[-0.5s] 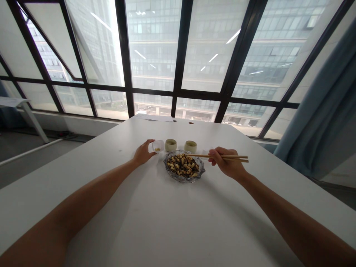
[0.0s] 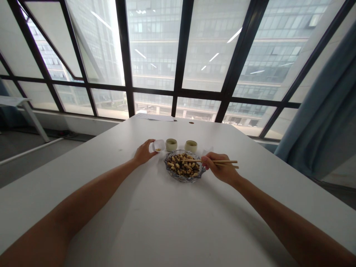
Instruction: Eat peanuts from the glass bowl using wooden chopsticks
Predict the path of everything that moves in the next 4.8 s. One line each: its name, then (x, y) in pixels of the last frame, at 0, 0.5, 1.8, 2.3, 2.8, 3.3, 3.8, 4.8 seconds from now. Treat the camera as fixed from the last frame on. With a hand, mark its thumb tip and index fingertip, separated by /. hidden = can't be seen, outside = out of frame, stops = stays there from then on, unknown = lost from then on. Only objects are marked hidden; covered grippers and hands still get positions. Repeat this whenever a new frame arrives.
wooden chopsticks: (209, 162) (206, 170) (223, 150) (226, 148) (230, 148) (226, 155) (221, 151) (220, 155)
left hand: (159, 152)/(155, 142) (159, 152)/(155, 142) (173, 150)/(175, 139) (176, 150)/(174, 141) (193, 149)/(189, 139) (193, 154)/(196, 143) (194, 154)/(193, 145) (170, 154)/(176, 147)
right hand: (202, 156)/(205, 166) (195, 167)/(200, 173) (225, 139)/(218, 149) (228, 137)/(221, 147) (231, 138)/(224, 147) (223, 147)/(219, 156) (217, 147)/(215, 153) (215, 145)/(211, 156)

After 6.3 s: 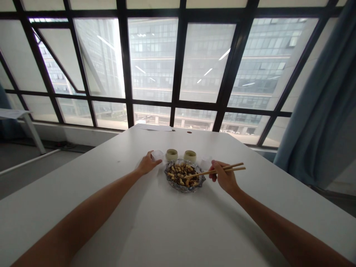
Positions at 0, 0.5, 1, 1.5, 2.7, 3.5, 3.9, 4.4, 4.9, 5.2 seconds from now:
wooden chopsticks: (215, 171) (208, 173) (218, 167) (206, 173) (215, 166) (213, 168) (219, 163) (220, 162) (214, 169) (216, 164)
right hand: (212, 160)/(210, 172) (202, 165)/(204, 177) (210, 156)/(210, 169) (199, 169)/(202, 177) (207, 159)/(210, 171) (207, 161)/(209, 172) (213, 152)/(212, 164) (214, 152)/(212, 162) (207, 163)/(211, 174) (212, 155)/(211, 165)

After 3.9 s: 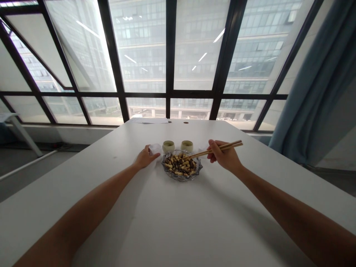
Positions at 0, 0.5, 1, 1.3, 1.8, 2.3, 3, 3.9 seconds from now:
wooden chopsticks: (215, 150) (215, 150) (210, 156) (212, 151) (217, 148) (217, 148) (186, 146) (203, 152)
left hand: (158, 154)/(152, 147) (158, 154)/(152, 147) (154, 153)/(152, 143) (156, 153)/(148, 143) (167, 152)/(166, 138) (168, 152)/(172, 143) (169, 153)/(169, 144) (157, 150)/(146, 139)
right hand: (208, 140)/(208, 151) (209, 140)/(208, 150) (202, 151)/(207, 161) (207, 143)/(207, 153) (212, 139)/(211, 150) (213, 138)/(212, 148) (181, 141)/(183, 148) (197, 145)/(198, 155)

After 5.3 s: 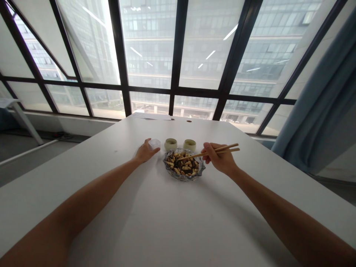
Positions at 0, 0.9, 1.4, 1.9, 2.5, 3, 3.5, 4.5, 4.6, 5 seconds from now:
wooden chopsticks: (209, 154) (204, 157) (209, 148) (211, 146) (216, 144) (220, 142) (227, 139) (240, 142) stops
left hand: (159, 149)/(150, 139) (159, 149)/(150, 139) (157, 150)/(152, 138) (157, 147)/(149, 135) (160, 143)/(150, 129) (173, 148)/(174, 138) (175, 147)/(171, 138) (200, 150)/(208, 141) (200, 150)/(209, 140) (204, 154)/(203, 141)
right hand: (203, 145)/(201, 155) (197, 152)/(198, 161) (213, 134)/(208, 146) (216, 133)/(209, 145) (222, 132)/(214, 143) (227, 130)/(219, 141) (234, 127)/(225, 138) (249, 130)/(239, 140) stops

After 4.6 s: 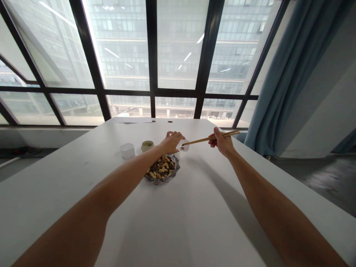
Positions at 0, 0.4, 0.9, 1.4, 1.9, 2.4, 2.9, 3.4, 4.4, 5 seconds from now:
wooden chopsticks: (210, 139) (210, 138) (206, 138) (193, 143) (191, 145) (183, 149) (184, 161) (185, 169) (183, 159) (186, 157)
left hand: (178, 150)/(185, 140) (182, 154)/(181, 141) (171, 152)/(172, 140) (173, 152)/(175, 141) (171, 148)/(168, 140) (143, 154)/(144, 150) (145, 156)/(145, 154) (145, 164)/(143, 160) stops
right hand: (215, 127)/(209, 137) (216, 126)/(210, 136) (210, 126)/(204, 137) (189, 138)/(189, 145) (191, 130)/(190, 146) (179, 140)/(180, 150) (180, 153)/(183, 163) (184, 160)/(181, 171) (176, 154)/(183, 165) (180, 151)/(182, 162)

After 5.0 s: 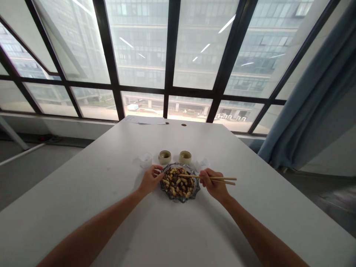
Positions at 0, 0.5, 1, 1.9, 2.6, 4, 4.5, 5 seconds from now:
left hand: (164, 174)/(162, 170) (163, 174)/(162, 171) (163, 174)/(161, 170) (153, 161)/(144, 149) (150, 165)/(144, 155) (166, 162)/(168, 150) (168, 162)/(169, 150) (163, 165)/(170, 154)
right hand: (201, 172)/(202, 182) (213, 165)/(207, 174) (209, 173)/(204, 180) (212, 170)/(206, 178) (209, 171)/(203, 179) (209, 170)/(203, 177) (208, 170)/(203, 178) (206, 171)/(201, 181)

